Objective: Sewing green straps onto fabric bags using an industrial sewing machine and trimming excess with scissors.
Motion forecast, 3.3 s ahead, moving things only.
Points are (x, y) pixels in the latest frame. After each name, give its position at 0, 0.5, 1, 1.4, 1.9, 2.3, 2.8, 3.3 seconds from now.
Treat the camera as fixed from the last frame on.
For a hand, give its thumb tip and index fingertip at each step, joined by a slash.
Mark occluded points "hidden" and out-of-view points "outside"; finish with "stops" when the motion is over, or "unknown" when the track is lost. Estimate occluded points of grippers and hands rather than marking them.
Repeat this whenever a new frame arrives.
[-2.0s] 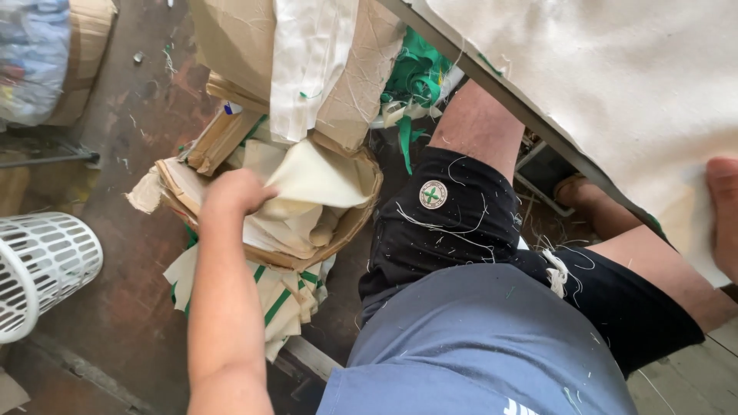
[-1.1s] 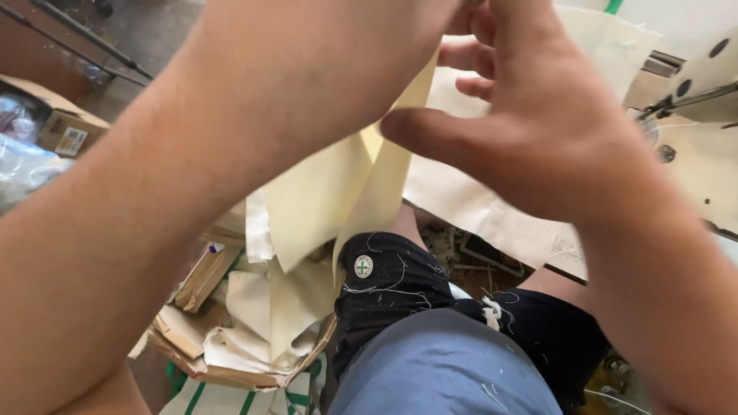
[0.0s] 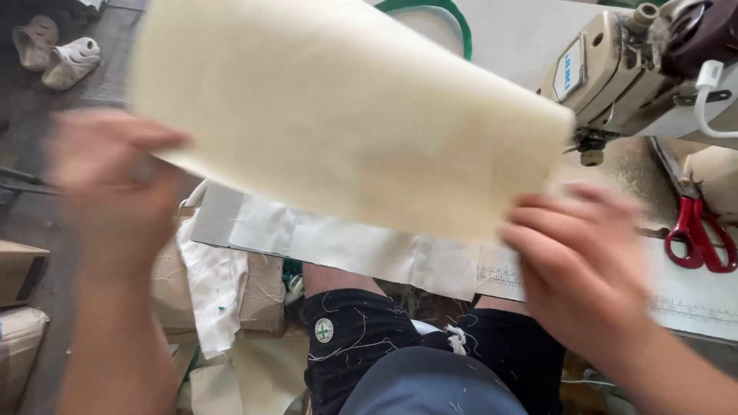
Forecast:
pale yellow fabric sheet: (346, 121) (382, 151) (367, 177) (372, 188) (404, 176) (368, 176) (343, 152) (354, 148)
left hand: (176, 143)/(180, 138) (250, 202)/(269, 201) (254, 218)/(271, 220) (249, 253)/(260, 204) (254, 244)/(252, 229) (257, 265)/(252, 218) (484, 172)/(498, 138) (504, 157)/(510, 126)
right hand: (511, 235)/(501, 236) (465, 265)/(462, 268) (474, 283)/(472, 283) (476, 291)/(482, 279) (485, 274)/(478, 280) (476, 282)/(471, 283) (488, 277)/(483, 278) (509, 261)/(506, 259)

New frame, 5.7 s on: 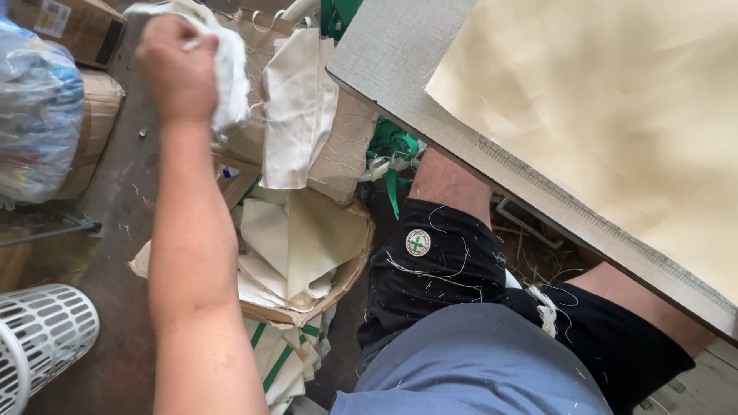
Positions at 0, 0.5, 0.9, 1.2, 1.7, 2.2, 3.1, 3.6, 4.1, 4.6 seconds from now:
pale yellow fabric sheet: (611, 115) (611, 115) outside outside outside outside outside outside outside outside
white hemmed fabric strip: (225, 69) (299, 111) (310, 134) (498, 374) (691, 243) (713, 126) (643, 77) (641, 91) (645, 95) (648, 103)
left hand: (221, 41)/(204, 46) (294, 127)/(295, 125) (242, 104)/(269, 105) (432, 335)/(461, 346) (577, 136)/(564, 133) outside outside outside outside outside

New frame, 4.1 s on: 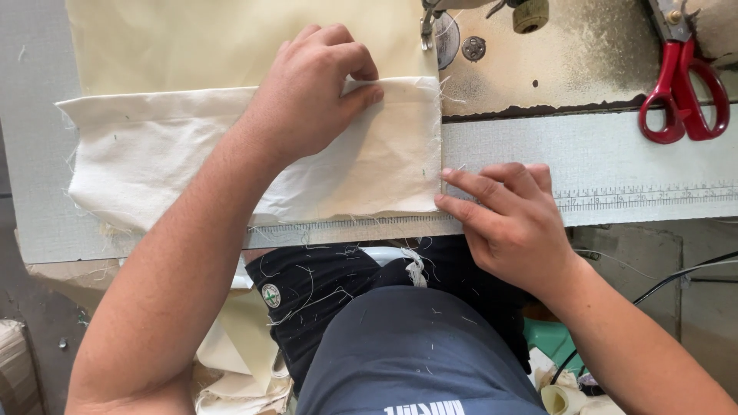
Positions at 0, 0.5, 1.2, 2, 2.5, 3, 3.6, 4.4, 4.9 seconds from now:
pale yellow fabric sheet: (225, 46) (228, 32) (257, 32) outside outside outside outside outside outside
white hemmed fabric strip: (202, 150) (211, 151) (245, 158) (240, 137) (239, 109) (233, 101) (240, 94) (235, 72) (223, 10)
left hand: (378, 90)/(370, 87) (375, 90)/(369, 87) (416, 156)/(407, 105) (426, 152)/(416, 84) (424, 136)/(416, 58) (426, 139)/(418, 48) (432, 148)/(413, 67) (422, 137)/(411, 46) (427, 59)/outside
right hand: (466, 198)/(440, 201) (427, 191)/(425, 190) (421, 161)/(418, 103) (423, 159)/(427, 108) (443, 135)/(445, 81) unknown

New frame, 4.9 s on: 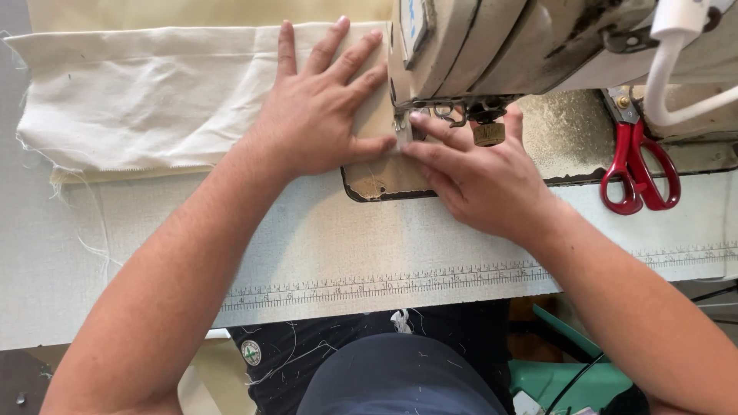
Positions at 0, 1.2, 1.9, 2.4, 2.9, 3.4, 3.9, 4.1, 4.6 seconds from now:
pale yellow fabric sheet: (213, 14) (117, 197) (177, 215) (184, 219) (160, 239) (195, 245) (196, 262) (194, 258) (194, 249)
white hemmed fabric strip: (202, 98) (307, 251) (338, 269) (339, 262) (352, 240) (351, 254) (350, 273) (350, 265) (347, 255)
white bag panel with green strap: hidden outside outside outside outside (63, 314) (119, 381) (22, 215) (17, 220)
left hand: (401, 139)/(388, 64) (332, 155)/(301, 81) (396, 208)/(393, 128) (399, 213)/(402, 133) (366, 208)/(353, 112) outside/(40, 322) (125, 369)/(120, 328) (113, 345)/(107, 343) (97, 347)/(108, 321)
right hand: (423, 168)/(401, 145) (669, 116)/(634, 100) (659, 192)/(626, 180) (720, 383)/(649, 352) (406, 342)/(400, 285) (398, 340)/(384, 322) (386, 364)/(379, 346) (396, 353)/(382, 336) (399, 334)/(388, 306)

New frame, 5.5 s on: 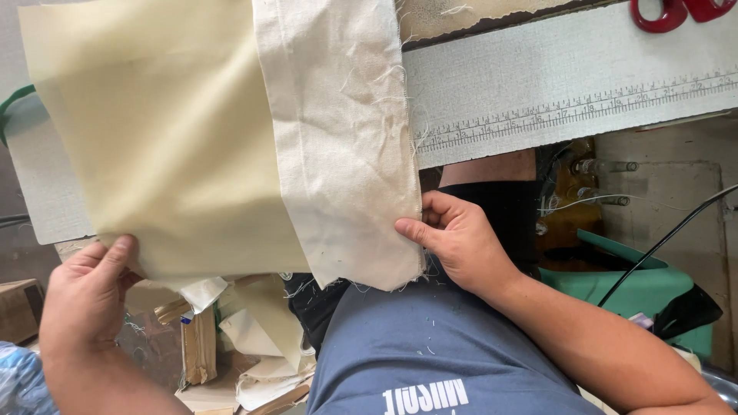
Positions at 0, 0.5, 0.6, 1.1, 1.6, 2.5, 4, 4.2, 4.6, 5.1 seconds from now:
pale yellow fabric sheet: (190, 138) (189, 137) (188, 137) (145, 120) (149, 111) (169, 105) (179, 104) (180, 104) (156, 44) outside
white hemmed fabric strip: (344, 138) (344, 136) (343, 136) (342, 128) (339, 125) (352, 89) (335, 89) (336, 87) (338, 81) (335, 64)
white bag panel with green strap: (16, 96) (15, 93) (14, 92) outside outside outside outside outside (110, 69) (94, 11)
left hand: (128, 239)/(138, 252) (143, 243)/(140, 227) (144, 247)/(141, 234) (296, 54)/(265, 93) (304, 81)/(260, 95) (344, 98)/(348, 56) outside/(67, 153) (41, 242)/(19, 244) (314, 158)/(288, 85) (305, 126)/(284, 53)
right hand: (398, 225)/(394, 216) (419, 204)/(402, 201) (406, 208)/(396, 207) (403, 203)/(397, 207) (403, 201)/(400, 205) (396, 97)/(412, 8) (385, 68)/(382, 5) (386, 69)/(384, 6) (387, 67)/(392, 22) (384, 42)/outside

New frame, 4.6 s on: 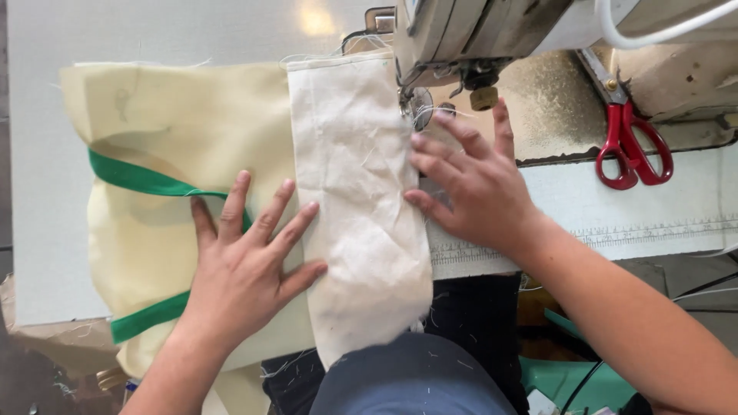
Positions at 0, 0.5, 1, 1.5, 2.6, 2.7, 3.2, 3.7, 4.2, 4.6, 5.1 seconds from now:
pale yellow fabric sheet: (202, 161) (213, 125) (242, 204) (245, 217) (242, 199) (242, 192) (238, 173) (238, 141) (236, 159) (233, 171) (232, 184)
white hemmed fabric strip: (357, 202) (356, 186) (355, 192) (361, 199) (363, 171) (359, 162) (348, 152) (346, 106) (350, 139) (353, 154) (347, 156)
white bag panel with green strap: (156, 182) (153, 133) (173, 173) (184, 187) (177, 178) (174, 173) (174, 171) (169, 124) (176, 110) (170, 117) (172, 122)
left hand: (326, 265)/(313, 202) (321, 235)/(312, 171) (372, 347)/(392, 299) (374, 326)/(359, 331) (387, 247)/(394, 227) (395, 221)/(404, 193) (412, 246)/(399, 181) (407, 206)/(397, 144) (410, 250)/(396, 183) (382, 253)/(368, 254) (405, 277)/(380, 243)
right hand: (402, 196)/(408, 158) (401, 175)/(407, 132) (443, 325)/(423, 303) (439, 307)/(414, 290) (414, 296)/(411, 301) (412, 297)/(411, 305) (414, 248)/(416, 209) (404, 219)/(404, 167) (469, 239)/(474, 201) (455, 330)/(468, 262) (420, 231)/(416, 225)

